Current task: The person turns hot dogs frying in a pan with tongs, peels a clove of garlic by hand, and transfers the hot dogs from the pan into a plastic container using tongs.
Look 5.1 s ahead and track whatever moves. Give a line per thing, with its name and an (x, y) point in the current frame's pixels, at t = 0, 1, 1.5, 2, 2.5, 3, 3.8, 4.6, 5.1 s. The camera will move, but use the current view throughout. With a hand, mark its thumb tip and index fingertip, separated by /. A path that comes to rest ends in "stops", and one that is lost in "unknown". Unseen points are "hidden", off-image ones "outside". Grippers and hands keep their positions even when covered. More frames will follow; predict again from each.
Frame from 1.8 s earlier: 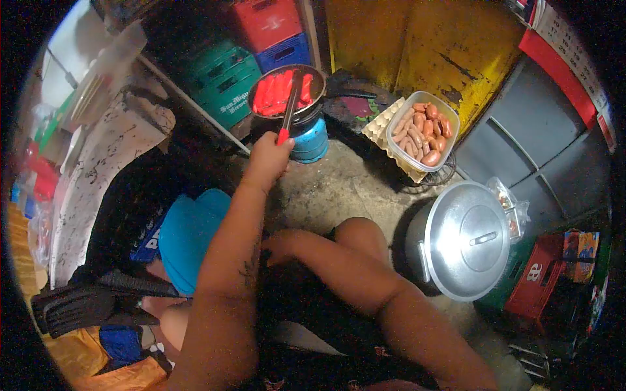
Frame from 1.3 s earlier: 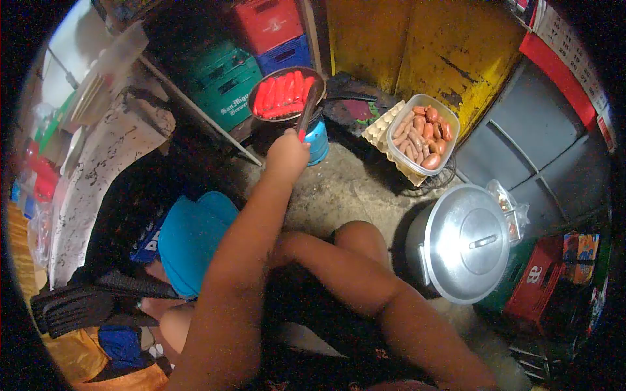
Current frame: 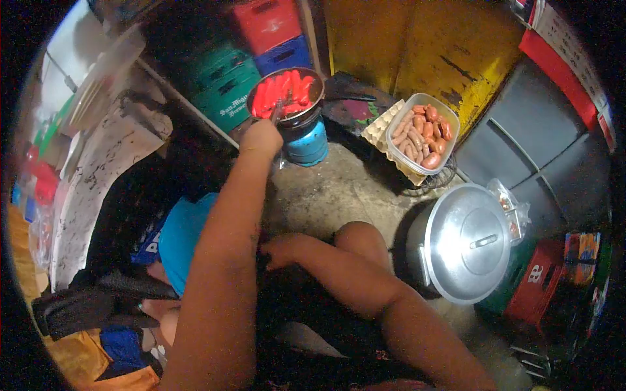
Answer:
metal tongs with red handle: (277, 113) (273, 130) (262, 124) (262, 122) (266, 116) (264, 123) (253, 123) (262, 117) (246, 123)
left hand: (271, 133)/(267, 133) (263, 130)/(280, 134) (257, 152)/(247, 144) (255, 142)/(250, 137) (259, 135)/(254, 133) (255, 127)/(264, 134) (254, 142)/(251, 145) (249, 134)/(248, 135) (244, 142)/(240, 145)

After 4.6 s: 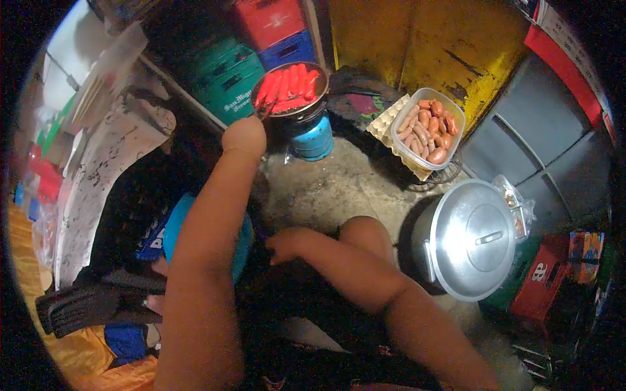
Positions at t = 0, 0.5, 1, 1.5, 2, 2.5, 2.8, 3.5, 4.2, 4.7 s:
metal tongs with red handle: (266, 111) (251, 118) (255, 119) (259, 114) (253, 116) (248, 128) (244, 119) (250, 120) (252, 120) (253, 116)
left hand: (254, 129)/(253, 130) (249, 136)/(245, 139) (247, 138)/(243, 135) (249, 131)/(247, 131) (247, 129)/(246, 134) (239, 134)/(244, 141) (238, 147)/(230, 142) (242, 139)/(238, 137) stops

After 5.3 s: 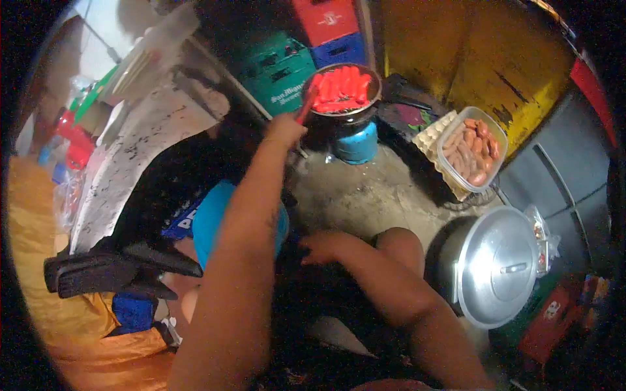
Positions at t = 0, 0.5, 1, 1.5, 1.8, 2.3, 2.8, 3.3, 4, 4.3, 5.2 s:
metal tongs with red handle: (305, 109) (299, 108) (308, 109) (309, 109) (324, 108) (308, 108) (307, 111) (322, 109) (340, 108) (340, 113) (349, 110)
left hand: (302, 131)/(293, 127) (295, 128)/(290, 128) (307, 130)/(296, 121) (306, 137)/(292, 127) (317, 135)/(303, 124) (305, 135)/(292, 127) (303, 133)/(294, 125) (320, 131)/(309, 121) (333, 132)/(320, 122) (338, 138)/(329, 127) (338, 140)/(328, 124)

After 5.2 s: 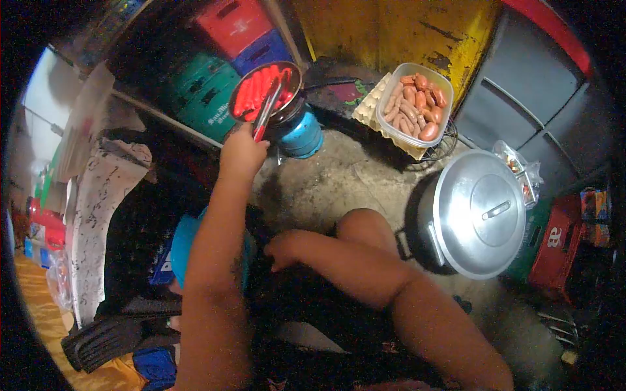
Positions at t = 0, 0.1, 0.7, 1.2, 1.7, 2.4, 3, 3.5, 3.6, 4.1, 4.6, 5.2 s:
metal tongs with red handle: (266, 111) (262, 122) (275, 119) (230, 121) (205, 199) (187, 228) (183, 233) (179, 245) (178, 236) (191, 257) (190, 251) (219, 254)
green-rimmed plate: (47, 180) (47, 180) (47, 180) (47, 180) (47, 180) (47, 180) (47, 180) (47, 180) (47, 180) (43, 203) (47, 236) (58, 280)
left hand: (265, 144)/(251, 132) (261, 155)/(247, 144) (277, 149)/(263, 142) (239, 152)/(227, 145) (205, 224)/(219, 223) (200, 277)/(203, 267) (202, 284)/(205, 274) (196, 287)/(201, 273) (201, 284)/(204, 271) (209, 291)/(208, 278) (210, 287)/(209, 279) (229, 276)/(224, 266)
right hand: (276, 272)/(272, 255) (277, 272)/(272, 256) (277, 272)/(268, 257) (281, 269)/(273, 252) (287, 265)/(280, 250) (288, 281)/(284, 266) (173, 372)/(166, 333) (90, 351)/(79, 327) (57, 293)/(50, 283) (57, 225)/(52, 214) unknown

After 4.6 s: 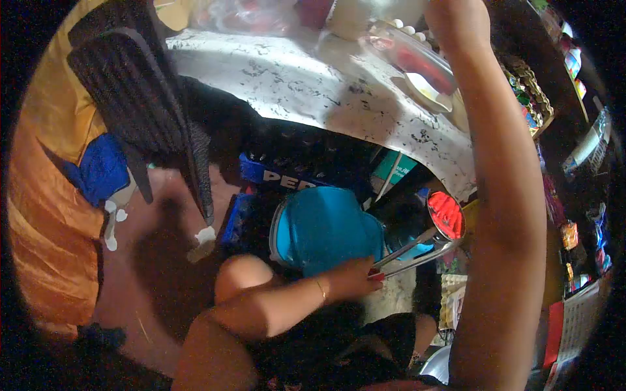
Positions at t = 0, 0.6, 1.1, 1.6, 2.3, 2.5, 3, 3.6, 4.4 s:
metal tongs with red handle: (409, 256) (390, 269) (394, 263) (409, 261) (398, 269) (403, 268) (410, 267) (414, 267) (409, 266)
green-rimmed plate: (355, 13) (319, 28) (366, 43) (374, 44) (374, 44) (362, 44) (356, 55) stops
small white dish: (429, 92) (429, 92) (429, 92) (413, 68) (352, 39) (364, 45) (374, 52) stops
clear plastic container of red hot dogs: (416, 59) (416, 59) (416, 59) (416, 59) (416, 59) (416, 59) (416, 59) (430, 67) (442, 83)
right hand: outside (349, 72)/(354, 68) (384, 80)/(402, 70) (432, 95)/(431, 80) (353, 73)/(349, 55) (389, 78)/(378, 65) (515, 69)/(517, 66) (456, 75)/(459, 81) (497, 102)/(485, 114)

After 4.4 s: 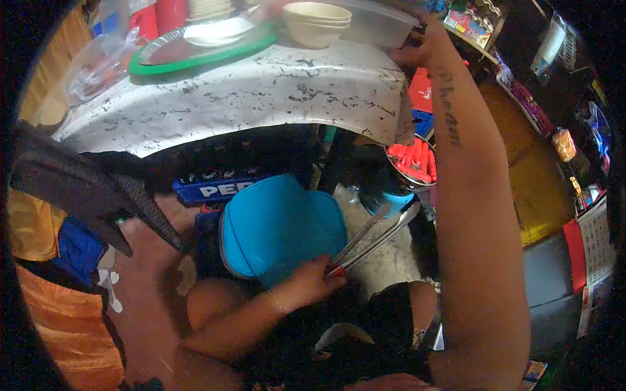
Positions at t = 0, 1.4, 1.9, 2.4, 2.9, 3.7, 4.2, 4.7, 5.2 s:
metal tongs with red handle: (370, 240) (377, 213) (437, 183) (441, 185) (446, 187) (419, 166) (448, 181) (455, 203) (454, 201)
clear plastic container of red hot dogs: (352, 20) (514, 195) (504, 235) (497, 234) (499, 234) (486, 235) (493, 235) (488, 232) (487, 232)
red hot dog: hidden (436, 170) (436, 170) (439, 166) (439, 165) (424, 139) (471, 174) (465, 220) (466, 221)
left hand: (344, 281)/(331, 269) (355, 252)/(347, 239) (428, 195)/(421, 188) (445, 194)/(439, 187) (444, 197)/(438, 195) (404, 186)/(400, 172) (423, 188)/(432, 174) (431, 188)/(445, 182) (428, 182)/(444, 181)
right hand: (413, 12)/(406, 32) (533, 235)/(531, 228) (510, 263)/(514, 268) (509, 260)/(512, 264) (508, 258)/(512, 263) (503, 264)/(502, 261) (509, 265)/(513, 262) (509, 267)/(512, 259) (508, 267)/(509, 260)

